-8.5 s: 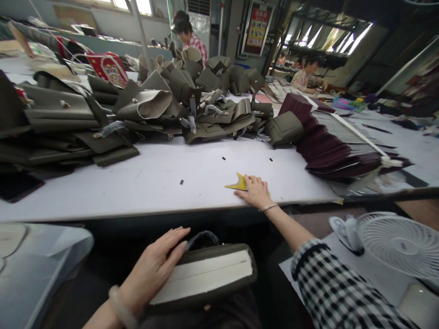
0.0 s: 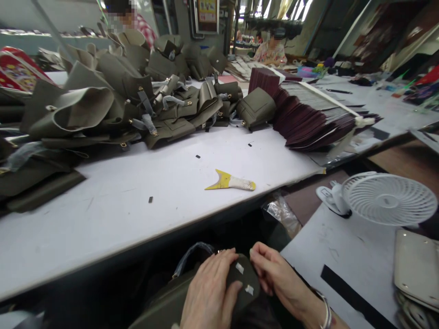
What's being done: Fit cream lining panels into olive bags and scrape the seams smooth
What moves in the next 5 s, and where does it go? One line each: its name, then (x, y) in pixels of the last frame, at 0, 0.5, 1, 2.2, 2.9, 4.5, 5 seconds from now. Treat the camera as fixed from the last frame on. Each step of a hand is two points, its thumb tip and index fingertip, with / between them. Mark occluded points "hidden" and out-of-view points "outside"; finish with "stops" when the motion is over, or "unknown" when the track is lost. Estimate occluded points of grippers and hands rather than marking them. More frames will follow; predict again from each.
olive bag with metal feet: (189, 297) (200, 283) (192, 307) (183, 324) (206, 317) outside outside
left hand: (235, 284)/(238, 258) (236, 281)/(238, 260) (237, 268)/(239, 263) (237, 263)/(241, 265) (175, 311)/(177, 284) outside outside
right hand: (249, 251)/(254, 265) (242, 249)/(235, 255) (244, 256)/(239, 268) (255, 274)/(246, 261) (237, 261)/(233, 254) unknown

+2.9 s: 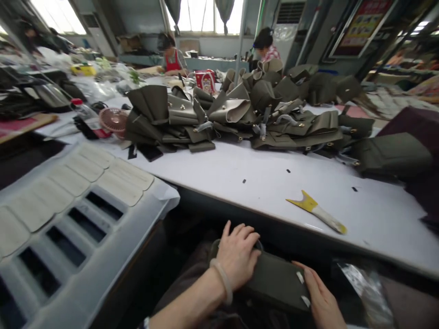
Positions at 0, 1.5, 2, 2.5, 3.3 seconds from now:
olive bag with metal feet: (268, 279) (250, 268) (255, 270) (256, 270) (245, 262)
left hand: (260, 253)/(264, 240) (216, 248)/(208, 258) (217, 247)/(207, 258) (222, 251)/(210, 260) (216, 244)/(208, 254)

